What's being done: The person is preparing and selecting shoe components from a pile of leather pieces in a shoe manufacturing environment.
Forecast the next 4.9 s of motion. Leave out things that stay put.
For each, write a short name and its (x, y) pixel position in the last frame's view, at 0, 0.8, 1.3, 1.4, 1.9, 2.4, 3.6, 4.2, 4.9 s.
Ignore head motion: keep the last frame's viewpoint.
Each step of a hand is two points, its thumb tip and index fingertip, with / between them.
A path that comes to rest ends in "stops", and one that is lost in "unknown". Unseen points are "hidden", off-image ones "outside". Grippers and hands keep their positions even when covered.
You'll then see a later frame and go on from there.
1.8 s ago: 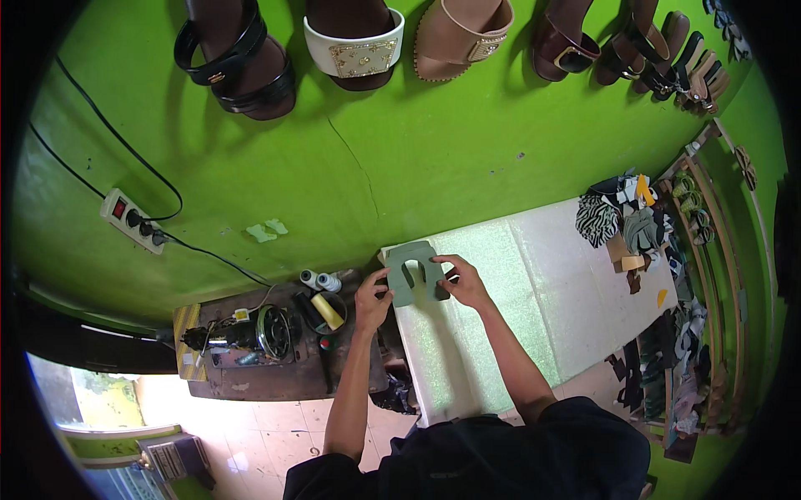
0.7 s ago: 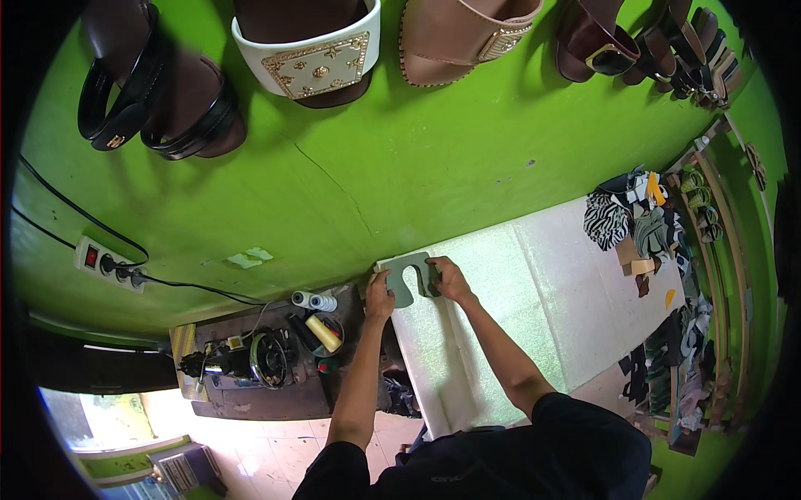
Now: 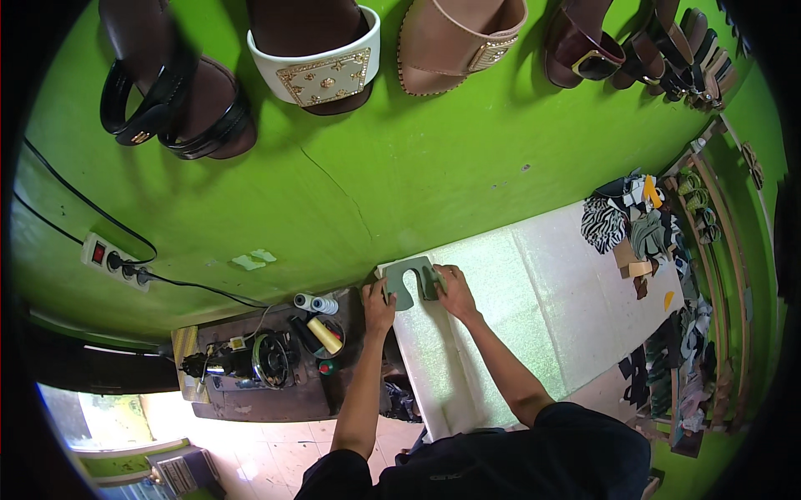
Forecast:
green U-shaped leather piece: hidden hidden hidden hidden hidden (688, 252) (661, 231) (671, 231) (687, 255)
left hand: (395, 298)/(388, 280) (409, 360)/(415, 346) (534, 374)/(535, 362) (561, 375)/(561, 364) (648, 365)/(646, 355) (668, 304)/(663, 296) (636, 246)/(633, 238) (648, 243)/(645, 240) (662, 271)/(661, 268)
right hand: (440, 289)/(437, 268) (474, 361)/(484, 330) (581, 383)/(595, 359) (601, 386)/(613, 364) (661, 383)/(668, 366) (677, 330)/(683, 315) (656, 247)/(655, 236) (661, 241)/(662, 238) (671, 261)/(670, 250)

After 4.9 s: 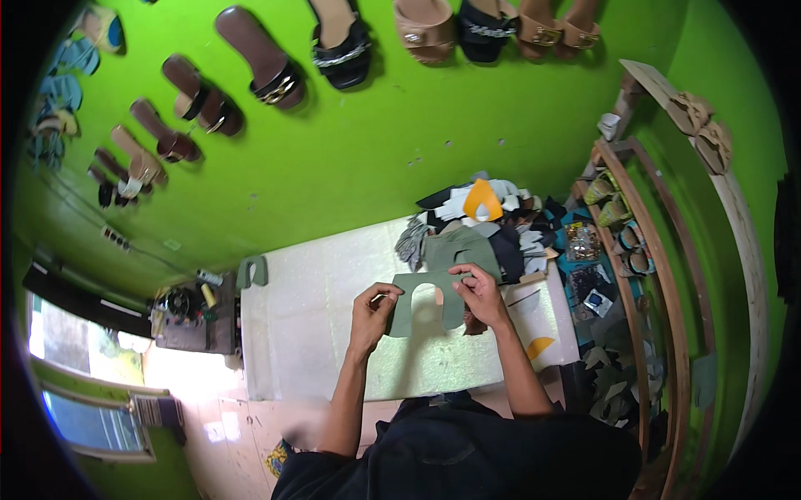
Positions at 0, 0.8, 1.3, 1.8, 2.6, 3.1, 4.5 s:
green U-shaped leather piece: (425, 280) (260, 380) (217, 387) (205, 340) (210, 311) (222, 283) (254, 262)
left hand: (396, 295)/(397, 291) (270, 405)/(261, 388) (236, 413)/(225, 396) (217, 369)/(209, 351) (214, 336)/(215, 316) (225, 313)/(225, 291) (254, 290)/(252, 266)
right hand: (454, 288)/(451, 273) (304, 387)/(287, 365) (255, 395)/(239, 377) (236, 354)/(226, 335) (234, 335)/(228, 318) (243, 312)/(239, 289) (274, 283)/(268, 262)

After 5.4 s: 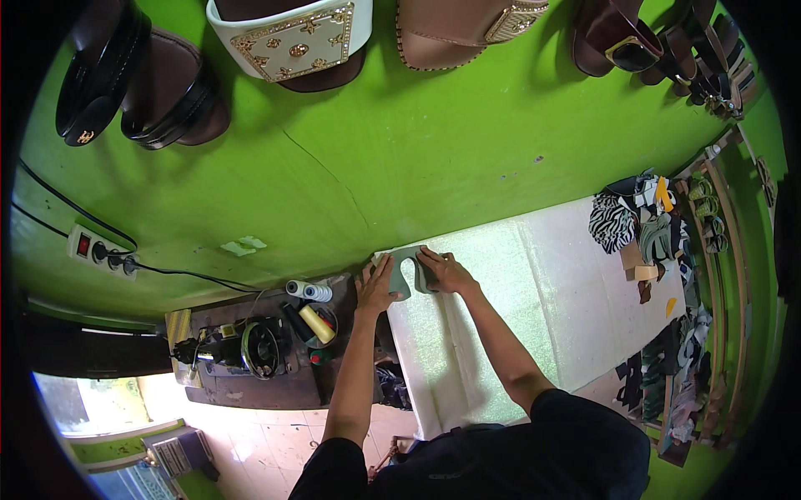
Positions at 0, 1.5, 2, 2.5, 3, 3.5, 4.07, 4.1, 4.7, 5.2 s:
left hand: (398, 299)/(390, 259) (412, 396)/(413, 362) (534, 402)/(532, 373) (631, 383)/(625, 357) (663, 315)/(656, 298) (662, 269)/(650, 258) (645, 244)/(636, 239) (643, 245)/(636, 240) (632, 251)/(626, 241) (641, 251)/(641, 237)
right hand: (429, 291)/(417, 255) (491, 381)/(495, 352) (591, 396)/(601, 370) (649, 391)/(657, 369) (673, 333)/(678, 315) (676, 284)/(677, 270) (663, 248)/(662, 234) (662, 246)/(662, 232) (653, 244)/(657, 232) (674, 240)/(676, 235)

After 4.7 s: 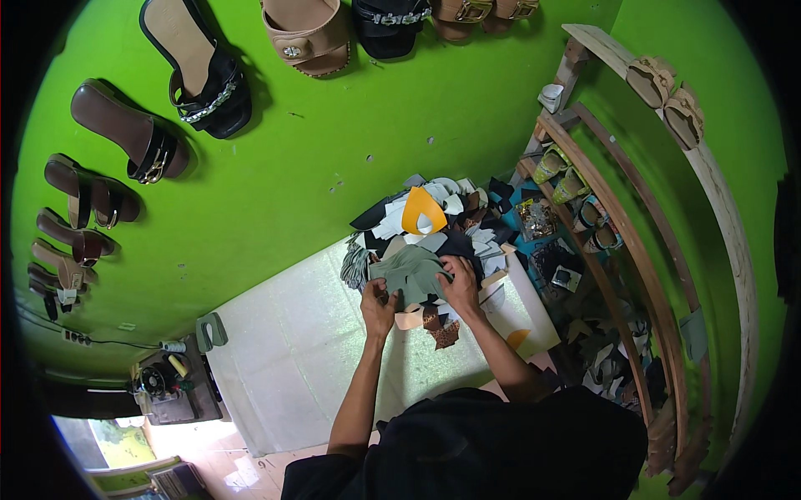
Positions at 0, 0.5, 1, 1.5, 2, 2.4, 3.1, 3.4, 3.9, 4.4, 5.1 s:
green U-shaped leather piece: (412, 269) (411, 268) (389, 300) (324, 374) (260, 458) (234, 464) (190, 406) (185, 392) (187, 365) (194, 331) (208, 320)
left hand: (396, 293)/(383, 283) (400, 295)/(390, 279) (368, 323)/(351, 314) (325, 403)/(318, 387) (282, 479)/(263, 463) (263, 483)/(243, 466) (212, 430)/(199, 413) (203, 417)/(193, 399) (199, 388)/(194, 370) (204, 353)/(199, 336) (218, 342)/(211, 325)
right hand: (439, 277)/(443, 260) (439, 276)/(440, 269) (418, 301)/(421, 287) (373, 383)/(352, 357) (306, 457)/(280, 436) (273, 469)/(247, 447) (222, 414)/(203, 396) (216, 403)/(199, 385) (216, 380)/(204, 361) (220, 343)/(208, 326) (232, 332)/(223, 316)

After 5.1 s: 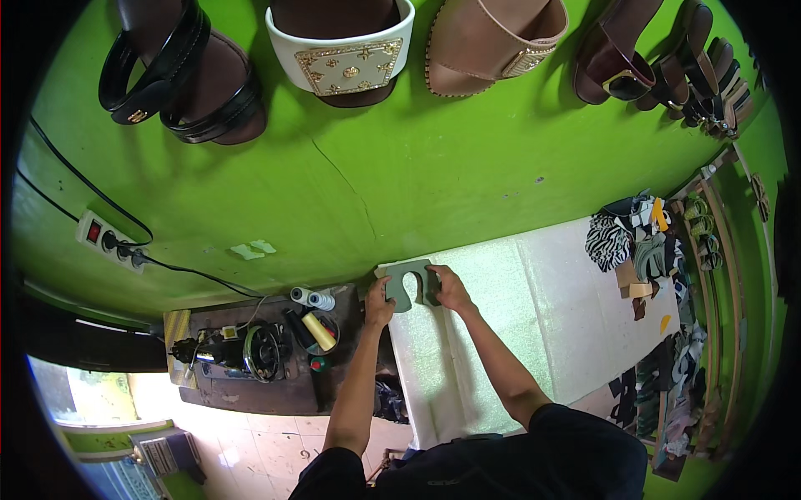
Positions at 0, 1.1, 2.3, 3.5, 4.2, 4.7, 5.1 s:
left hand: (393, 302)/(388, 278) (400, 310)/(396, 277) (407, 342)/(392, 320) (507, 421)/(502, 389) (609, 398)/(603, 375) (655, 361)/(644, 344) (661, 324)/(649, 309)
right hand: (434, 291)/(427, 267) (426, 307)/(418, 271) (444, 342)/(451, 312) (565, 422)/(578, 395) (638, 407)/(644, 389) (663, 374)/(667, 358) (674, 337)/(675, 322)

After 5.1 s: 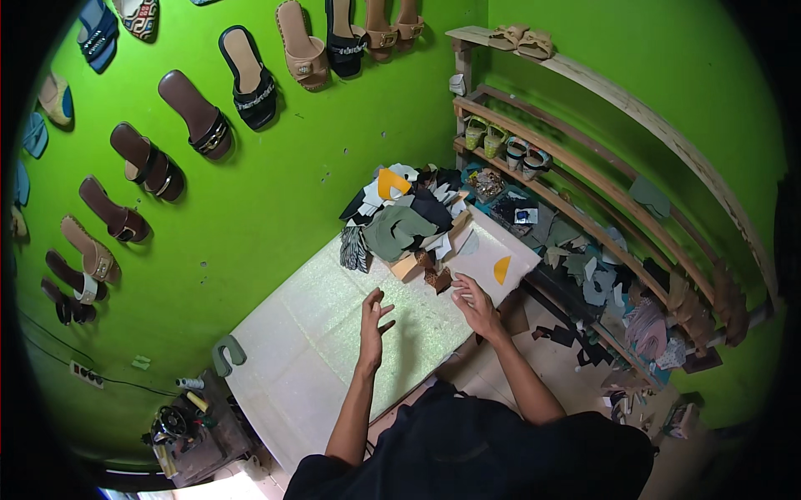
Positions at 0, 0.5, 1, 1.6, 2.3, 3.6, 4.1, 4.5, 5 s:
green U-shaped leather piece: (394, 225) (394, 225) (394, 225) (398, 231) (399, 227) (396, 230) (358, 297) (309, 399) (271, 445)
left hand: (375, 304)/(379, 291) (366, 269)/(371, 263) (365, 249)/(371, 250) (386, 259)/(376, 252) (384, 247)/(380, 250) (381, 248)/(367, 244) (364, 336)/(347, 321) (322, 433)/(303, 421) (294, 474)/(275, 463)
right hand: (454, 298)/(459, 276) (441, 255)/(443, 240) (425, 232)/(425, 220) (421, 235)/(421, 218) (423, 224)/(426, 219) (420, 230)/(415, 224) (396, 293)/(376, 281) (350, 382)/(326, 378) (305, 434)/(281, 428)

